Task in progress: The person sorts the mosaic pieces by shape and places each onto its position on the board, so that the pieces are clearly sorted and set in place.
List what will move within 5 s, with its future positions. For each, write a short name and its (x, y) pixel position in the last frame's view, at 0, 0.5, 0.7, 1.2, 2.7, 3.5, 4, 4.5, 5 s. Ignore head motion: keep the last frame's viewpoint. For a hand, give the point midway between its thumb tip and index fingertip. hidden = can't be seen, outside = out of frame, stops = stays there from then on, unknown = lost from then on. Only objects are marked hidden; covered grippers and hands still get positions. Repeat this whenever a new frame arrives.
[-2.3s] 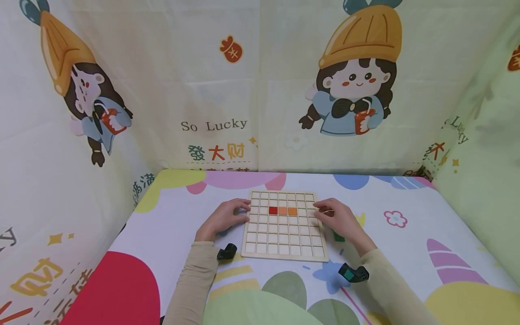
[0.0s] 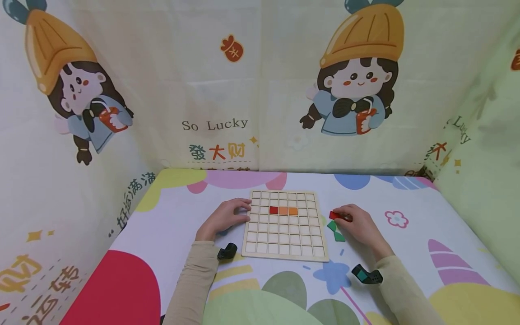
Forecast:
red square tile: (334, 216) (334, 216) (333, 216) (333, 216) (318, 207) (308, 208) (304, 211) stops
right hand: (336, 217) (336, 217) (336, 217) (336, 216) (319, 209) (308, 210) (304, 212) stops

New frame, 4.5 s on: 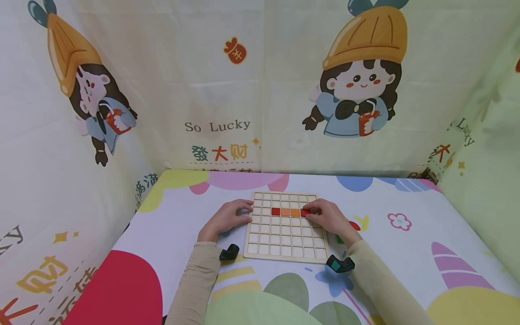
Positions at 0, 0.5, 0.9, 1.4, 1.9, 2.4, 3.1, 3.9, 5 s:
right hand: (304, 214) (304, 215) (305, 214) (304, 214) (306, 213) (321, 216) (352, 226) (343, 239) (345, 238)

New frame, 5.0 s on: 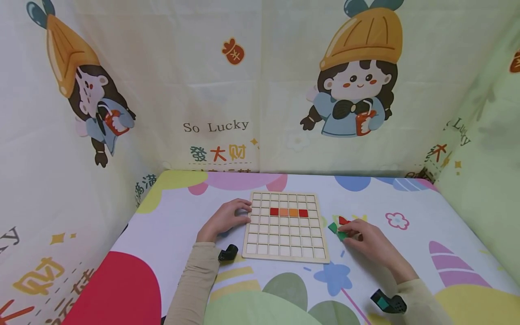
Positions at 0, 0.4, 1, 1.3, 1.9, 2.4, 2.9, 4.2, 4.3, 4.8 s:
green quarter-circle tile: (341, 236) (338, 240) (336, 238) (336, 237) (334, 235) (330, 231) (326, 224) (294, 217) (293, 216) (285, 216)
right hand: (343, 238) (338, 243) (339, 243) (337, 242) (336, 239) (332, 234) (327, 226) (294, 218) (293, 218) (285, 218)

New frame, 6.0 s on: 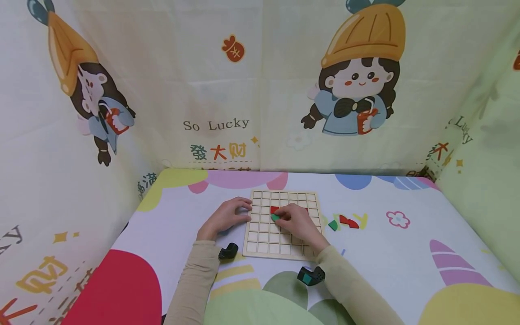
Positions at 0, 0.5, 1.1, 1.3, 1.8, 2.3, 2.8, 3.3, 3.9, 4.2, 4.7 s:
right hand: (274, 220) (274, 220) (274, 220) (274, 220) (275, 219) (295, 218) (329, 221) (339, 226) (333, 227) stops

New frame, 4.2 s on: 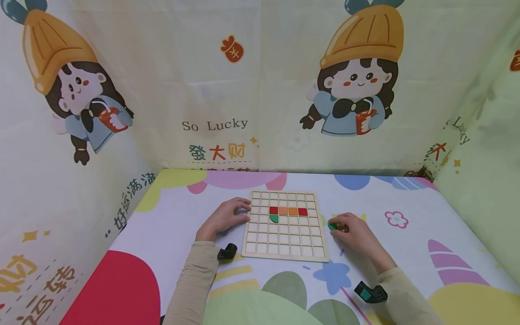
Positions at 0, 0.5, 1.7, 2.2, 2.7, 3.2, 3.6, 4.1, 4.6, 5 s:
green quarter-circle tile: (332, 226) (333, 227) (329, 227) (328, 227) (329, 223) (327, 221) (322, 221) (318, 220) (313, 219) (306, 218)
right hand: (332, 229) (334, 229) (330, 231) (330, 230) (330, 227) (328, 223) (324, 223) (319, 222) (313, 221) (307, 222)

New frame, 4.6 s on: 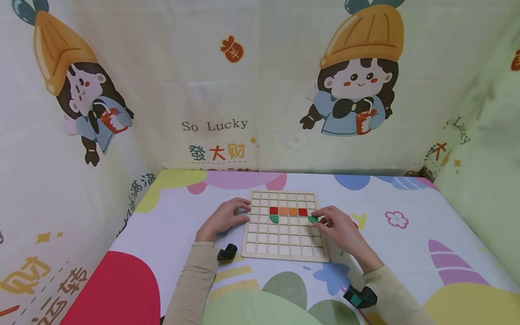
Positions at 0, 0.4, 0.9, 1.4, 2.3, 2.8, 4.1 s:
green quarter-circle tile: (313, 219) (306, 218) (300, 217) (292, 214) (284, 217) stops
right hand: (314, 222) (307, 222) (300, 220) (292, 216) (284, 218) stops

